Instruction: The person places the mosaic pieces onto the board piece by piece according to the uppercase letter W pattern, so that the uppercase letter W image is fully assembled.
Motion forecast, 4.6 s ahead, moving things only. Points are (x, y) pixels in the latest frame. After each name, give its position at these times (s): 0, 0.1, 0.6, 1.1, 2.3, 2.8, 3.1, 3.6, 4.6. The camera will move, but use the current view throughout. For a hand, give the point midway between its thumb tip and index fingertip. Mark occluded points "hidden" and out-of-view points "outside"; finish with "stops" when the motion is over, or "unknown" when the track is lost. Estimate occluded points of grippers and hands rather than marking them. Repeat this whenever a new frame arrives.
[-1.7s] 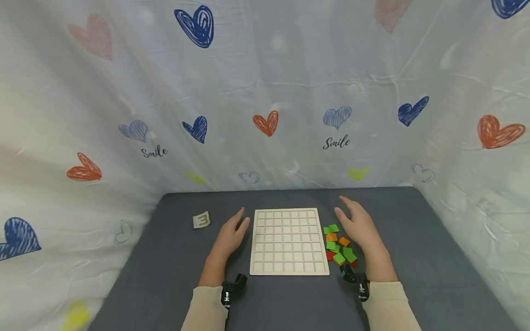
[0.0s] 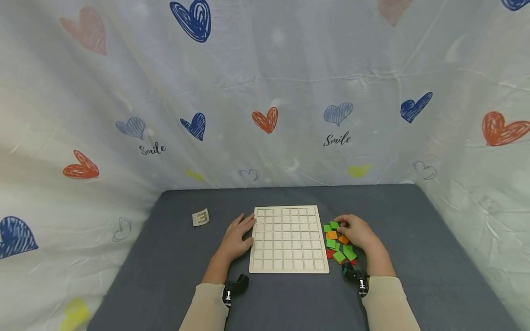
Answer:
green square tile: (335, 224) (334, 224) (324, 217) (313, 217) (303, 226) stops
right hand: (335, 226) (335, 225) (324, 218) (313, 218) (303, 227) (303, 227) (303, 226) (320, 216) (335, 237)

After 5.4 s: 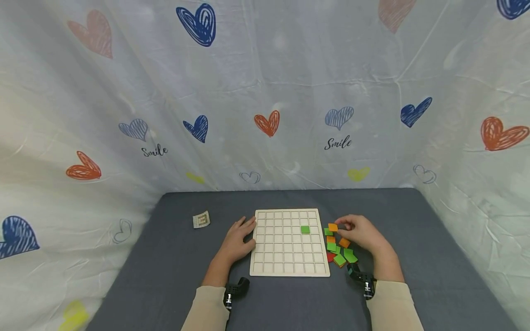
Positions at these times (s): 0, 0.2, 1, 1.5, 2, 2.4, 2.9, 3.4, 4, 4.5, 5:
orange square tile: (333, 227) (329, 225) (310, 233) (307, 239) stops
right hand: (335, 229) (331, 227) (312, 235) (308, 240) (307, 240) (307, 241) (302, 241) (301, 241) (313, 230) (329, 226) (330, 231)

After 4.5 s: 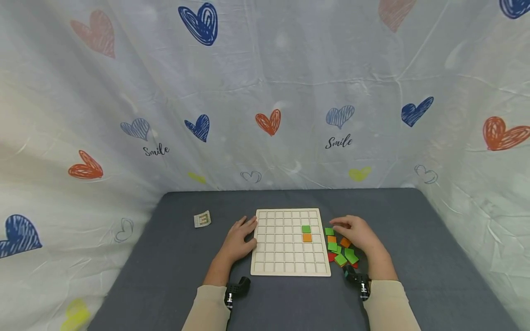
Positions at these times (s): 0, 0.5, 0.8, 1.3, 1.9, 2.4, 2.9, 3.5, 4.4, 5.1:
green square tile: (330, 232) (329, 231) (328, 231) (328, 229) (332, 226) (320, 229) (311, 238) (309, 248) stops
right hand: (330, 226) (331, 231) (330, 229) (329, 230) (333, 227) (321, 230) (312, 239) (310, 248) (309, 249) (336, 244)

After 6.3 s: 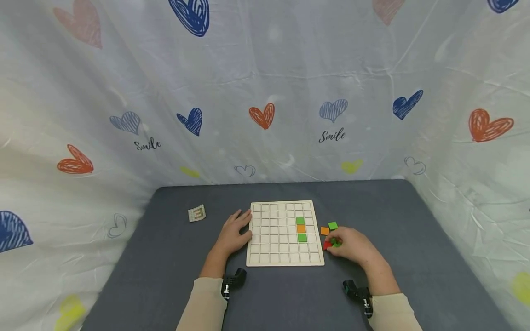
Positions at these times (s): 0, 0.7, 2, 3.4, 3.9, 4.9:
red quarter-circle tile: (327, 245) (310, 243) (302, 247) stops
green square tile: (333, 225) (333, 225) (333, 225) (333, 225) (332, 227) (319, 220)
right hand: (326, 248) (309, 246) (299, 251) (330, 225) (332, 227) (318, 223)

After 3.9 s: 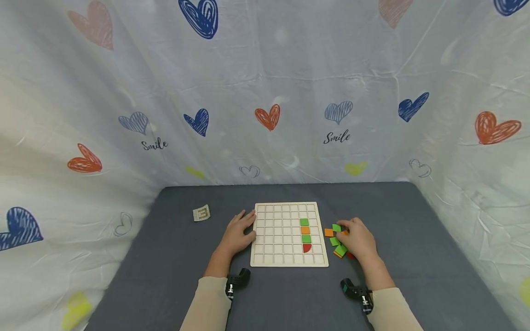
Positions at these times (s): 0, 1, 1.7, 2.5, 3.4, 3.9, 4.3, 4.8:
green square tile: (336, 228) (323, 221) (298, 239) (297, 248) stops
right hand: (336, 229) (322, 224) (297, 242) (297, 250) (305, 237) (322, 231) (329, 233) (330, 233)

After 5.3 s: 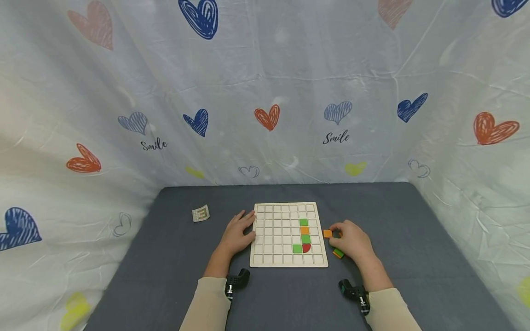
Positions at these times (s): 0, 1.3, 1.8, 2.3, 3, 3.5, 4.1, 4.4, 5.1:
orange square tile: (327, 234) (309, 232) (293, 239) (288, 248) stops
right hand: (330, 236) (311, 235) (295, 241) (289, 249) (288, 250) (297, 241) (330, 233) (338, 239) (338, 241)

